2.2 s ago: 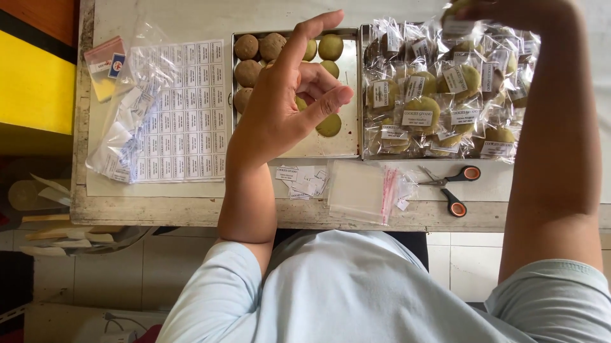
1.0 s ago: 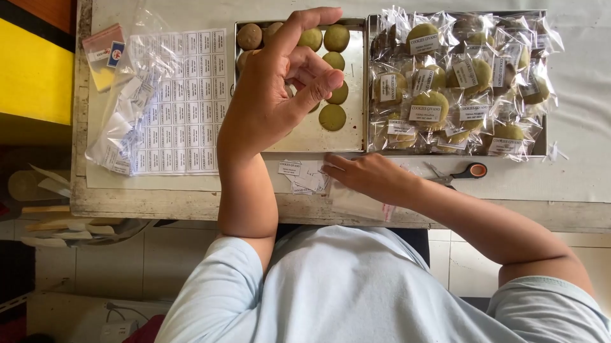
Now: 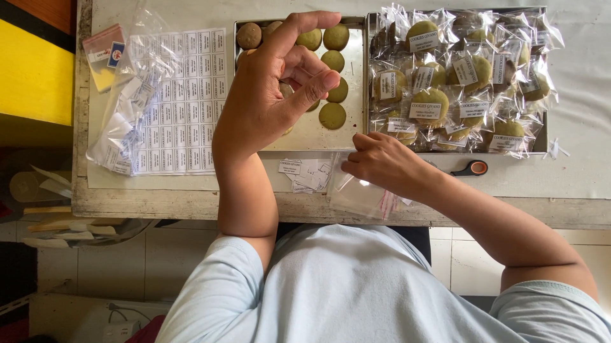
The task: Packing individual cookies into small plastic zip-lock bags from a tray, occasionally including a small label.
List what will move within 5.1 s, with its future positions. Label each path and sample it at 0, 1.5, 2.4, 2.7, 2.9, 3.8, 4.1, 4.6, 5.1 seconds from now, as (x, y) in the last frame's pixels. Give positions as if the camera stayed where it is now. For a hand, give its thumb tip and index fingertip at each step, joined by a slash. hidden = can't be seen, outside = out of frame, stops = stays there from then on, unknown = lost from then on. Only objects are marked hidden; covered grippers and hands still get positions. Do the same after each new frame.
small clear plastic bag: (361, 188) (397, 45) (376, 46) (390, 38) (382, 39) (338, 16) (294, 11) (290, 12) (295, 16)
round green cookie: (308, 38) (308, 38) (308, 38) (308, 38) (308, 38) (308, 38) (308, 38) (308, 32) (319, 30)
left hand: (340, 78)/(336, 27) (353, 70)/(347, 20) (347, 52)/(350, 17) (355, 52)/(359, 27) (351, 48)/(359, 34) (293, 21)/(301, 12) (251, 5)/outside (256, 7)/(270, 3) (258, 6)/(270, 3)
right hand: (356, 166)/(361, 171) (345, 76)/(372, 72) (345, 80)/(357, 81) (348, 84)/(349, 78) (341, 96)/(349, 103) (412, 33)/(410, 39) (326, 30)/(329, 29) (315, 20)/(314, 27) (294, 30)/(300, 25)

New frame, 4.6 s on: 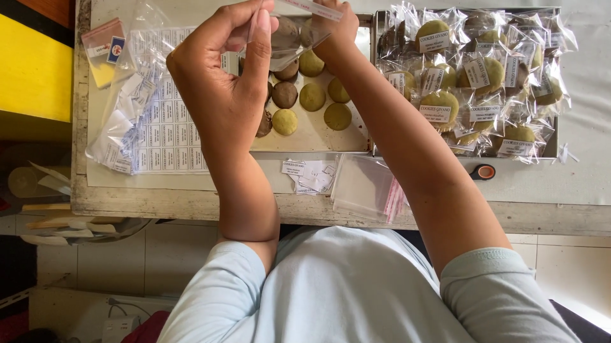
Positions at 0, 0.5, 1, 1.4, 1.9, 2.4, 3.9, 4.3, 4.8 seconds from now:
small clear plastic bag: (301, 31) (301, 33) (315, 42) (347, 63) (358, 74) (361, 75) (371, 63) (363, 60) (413, 46)
round green cookie: (313, 33) (324, 36) (373, 46) (417, 66) (454, 61) (478, 72) (398, 101) (398, 96) (336, 62)
left hand: (260, 12)/(275, 7) (262, 12)/(275, 7) (287, 17)/(298, 19) (342, 46)/(343, 53) (354, 57)/(363, 55) (382, 100)/(379, 18) (376, 72)/outside (374, 64)/outside (399, 104)/(389, 60)
right hand: (319, 18)/(317, 25) (298, 28)/(303, 24) (352, 48)/(363, 38) (378, 59)/(396, 46) (366, 69)/(380, 53) (380, 74)/(390, 53) (372, 102)/(406, 30) (374, 73)/(394, 76) (396, 46)/(402, 65)

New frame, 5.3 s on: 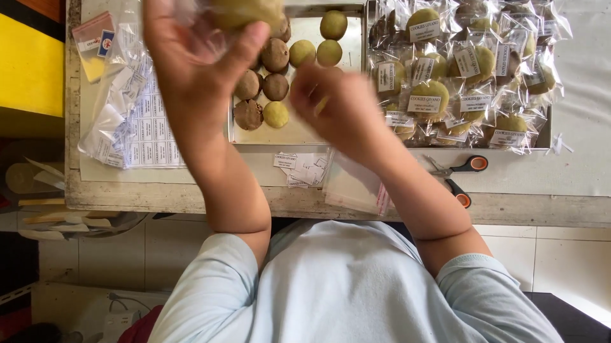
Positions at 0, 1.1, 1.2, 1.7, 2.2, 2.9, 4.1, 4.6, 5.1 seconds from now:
small clear plastic bag: (229, 19) (272, 43) (302, 45) (391, 89) (392, 109) (412, 84) (385, 62) (390, 51) (391, 52)
round green cookie: (246, 11) (278, 38) (303, 44) (369, 107) (362, 113) (379, 115) (382, 66) (387, 53) (390, 54)
small white printed label: (284, 160) (314, 103) (370, 50) (433, 78) (378, 116) (387, 106) (378, 86) (385, 70) (390, 70)
left hand: (264, 31)/outside (295, 62)/(270, 14) (314, 70)/(302, 27) (370, 127)/(385, 102) (372, 135)/(386, 107) (378, 111)/(404, 77) (357, 49)/(365, 37) (352, 40)/(336, 44) (349, 39)/(330, 38)
right hand: (299, 109)/(301, 106) (325, 102)/(310, 103) (391, 74)/(359, 58) (439, 82)/(468, 52) (393, 119)/(394, 107) (552, 80)/(400, 72) (413, 36)/(462, 13) (422, 10)/outside (438, 9)/(446, 13)

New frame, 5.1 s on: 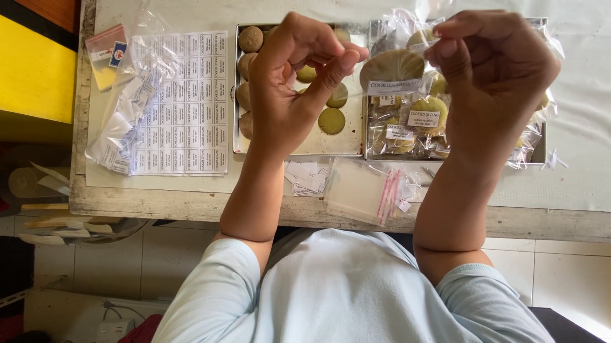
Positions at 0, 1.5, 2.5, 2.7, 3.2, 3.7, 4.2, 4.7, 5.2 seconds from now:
small clear plastic bag: hidden hidden hidden (379, 60) (414, 69) (468, 22) (437, 43) stops
round green cookie: hidden hidden hidden (382, 57) (414, 66) (466, 20) (436, 43) stops
small white printed label: (393, 87) (384, 78) (392, 74) (382, 73) (405, 89) (463, 34) (440, 47) stops
left hand: (355, 56)/(337, 55) (342, 46)/(343, 57) (379, 85)/(337, 11) (372, 83)/(330, 7) (377, 98)/(354, 12) (353, 70)/(347, 17) (346, 64)/(342, 20) (338, 62)/(336, 23) (338, 62)/(333, 27)
right hand: (436, 31)/(444, 35) (406, 51)/(423, 48) (379, 69)/(425, 32) (407, 36)/(416, 44) (398, 82)/(417, 39) (458, 22)/outside (431, 42)/(440, 25) (347, 186)/(331, 177) (347, 169)/(342, 173)

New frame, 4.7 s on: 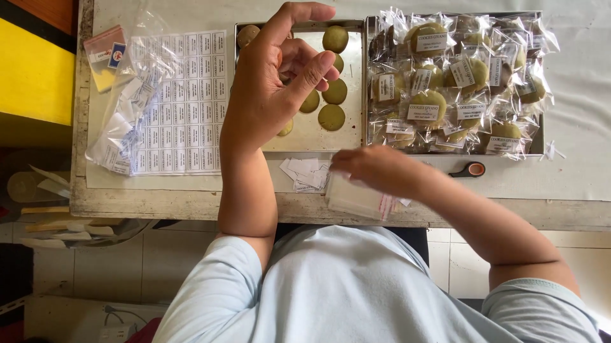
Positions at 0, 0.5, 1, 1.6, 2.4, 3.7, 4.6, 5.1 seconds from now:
small clear plastic bag: (361, 194) (359, 189) (363, 185) (365, 71) (365, 55) (382, 53) (402, 67) (406, 73)
left hand: (335, 57)/(332, 20) (335, 57)/(329, 24) (332, 57)/(329, 26) (376, 120)/(371, 38) (363, 93)/(368, 32) (371, 74)/(369, 66) (379, 77)/(393, 59) (376, 78)/(397, 53)
right hand: (346, 183)/(330, 174) (345, 166)/(341, 171) (341, 171)/(350, 173) (422, 60)/(415, 63) (352, 104)/(356, 86) (346, 101)/(357, 82) (363, 89)/(349, 58) (358, 90)/(346, 72)

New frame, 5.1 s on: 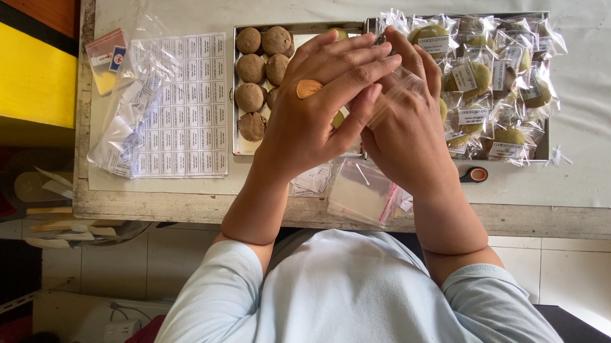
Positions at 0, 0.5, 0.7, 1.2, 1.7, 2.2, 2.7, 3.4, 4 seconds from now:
small clear plastic bag: (393, 93) (318, 48) (293, 46) (296, 52) (299, 51) (314, 59) (322, 66) (333, 74) (346, 90)
round green cookie: hidden (306, 102) (306, 102) (300, 104) (300, 110) (385, 47) (399, 73) (337, 79) (362, 90)
left hand: (374, 84)/(396, 60) (288, 27)/(307, 21) (260, 25)/(282, 18) (264, 28)/(285, 19) (267, 26)/(290, 18) (290, 36)/(304, 28) (301, 41)/(316, 33) (313, 50)/(333, 43) (371, 107)/(368, 44)
right hand: (357, 95)/(345, 76) (396, 50)/(382, 47) (319, 87)/(314, 79) (304, 116)/(305, 89) (294, 135)/(294, 109) (382, 42)/(399, 36) (423, 59)/(422, 63) (348, 74)/(358, 66) (366, 94)/(363, 71)

